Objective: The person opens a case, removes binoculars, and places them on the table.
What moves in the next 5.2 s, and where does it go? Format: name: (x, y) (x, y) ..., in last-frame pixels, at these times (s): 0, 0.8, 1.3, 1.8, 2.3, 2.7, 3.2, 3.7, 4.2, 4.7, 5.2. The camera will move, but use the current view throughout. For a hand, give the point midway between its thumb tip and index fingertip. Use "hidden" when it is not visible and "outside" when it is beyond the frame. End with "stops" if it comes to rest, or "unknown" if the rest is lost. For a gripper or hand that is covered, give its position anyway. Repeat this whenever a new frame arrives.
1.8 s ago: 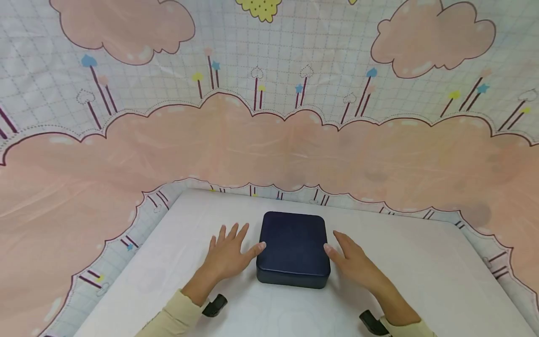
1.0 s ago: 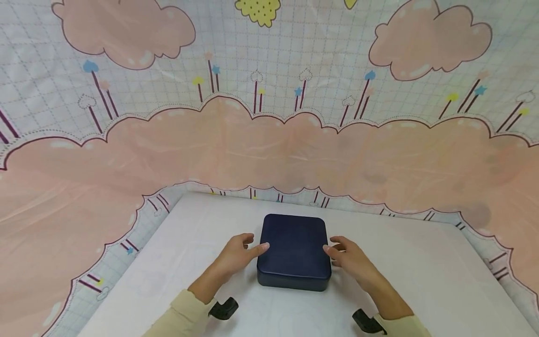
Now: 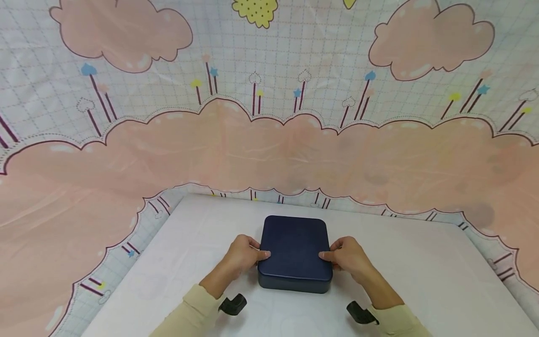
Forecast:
dark blue square lid: (295, 247) (295, 245) (295, 245) (292, 243) (287, 241) (281, 242) (270, 240) (260, 237) (246, 234) (236, 233) (229, 230)
left hand: (259, 252) (260, 249) (259, 248) (256, 247) (250, 245) (243, 245) (230, 242) (221, 240) (208, 238) (199, 236) (192, 233)
right hand: (320, 254) (320, 255) (320, 253) (318, 250) (313, 250) (307, 249) (297, 246) (287, 243) (274, 239) (265, 236) (257, 234)

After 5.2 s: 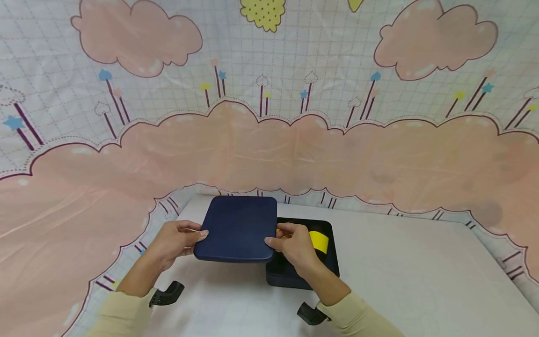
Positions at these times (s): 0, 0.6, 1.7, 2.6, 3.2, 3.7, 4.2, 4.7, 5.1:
dark blue square lid: (237, 228) (230, 226) (219, 229) (212, 235) (211, 240) (209, 243) (208, 246) (210, 249) (210, 250)
left hand: (201, 231) (195, 230) (183, 233) (177, 239) (176, 242) (174, 244) (174, 248) stops
right hand: (264, 233) (254, 233) (242, 236) (236, 240) (233, 246) (230, 250) (230, 253) (231, 256) (232, 259)

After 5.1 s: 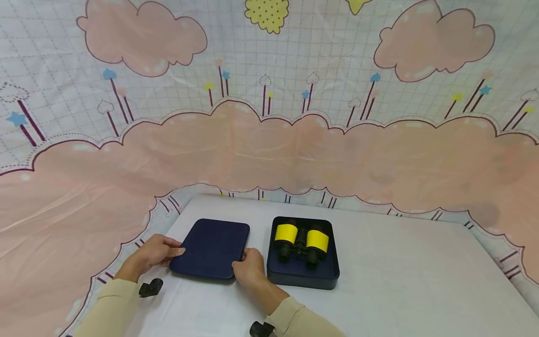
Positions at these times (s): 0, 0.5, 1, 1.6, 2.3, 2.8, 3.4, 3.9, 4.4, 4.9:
left hand: (178, 249) (179, 250) (179, 242) (208, 233) (241, 233) (258, 235) (266, 247) stops
right hand: (233, 256) (233, 260) (230, 251) (238, 247) (259, 242) (276, 241) (288, 247) (287, 247) (288, 242) (291, 242)

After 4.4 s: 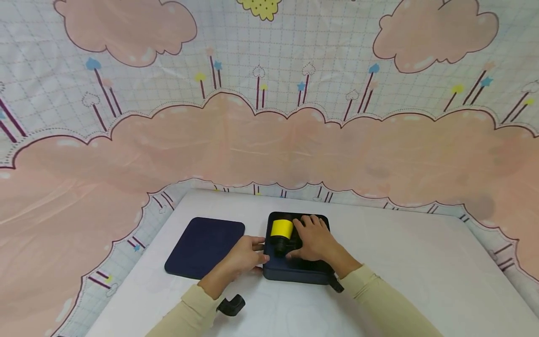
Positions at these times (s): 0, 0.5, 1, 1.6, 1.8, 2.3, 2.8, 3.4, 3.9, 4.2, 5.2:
yellow and black binoculars: (297, 236) (298, 237) (298, 238) (299, 233) (298, 231) (301, 225) (310, 223) (321, 220) (329, 223) (334, 222) (364, 224)
right hand: (283, 238) (287, 238) (288, 238) (288, 234) (288, 231) (292, 226) (301, 223) (312, 221) (319, 223) (325, 223) (354, 227)

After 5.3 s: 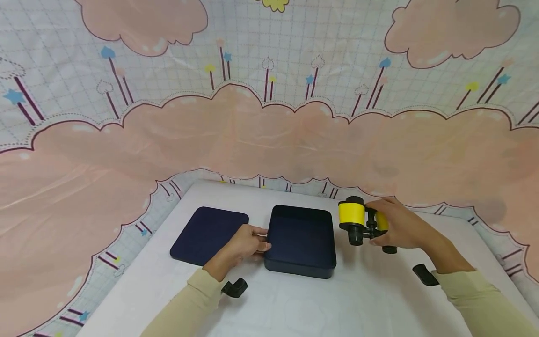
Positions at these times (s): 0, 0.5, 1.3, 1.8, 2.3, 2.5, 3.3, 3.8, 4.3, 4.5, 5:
yellow and black binoculars: (371, 223) (381, 226) (388, 231) (387, 236) (384, 239) (383, 240) (384, 243) (383, 245) (384, 247) hidden hidden
right hand: (361, 224) (371, 227) (377, 233) (376, 238) (374, 242) (373, 242) (374, 246) stops

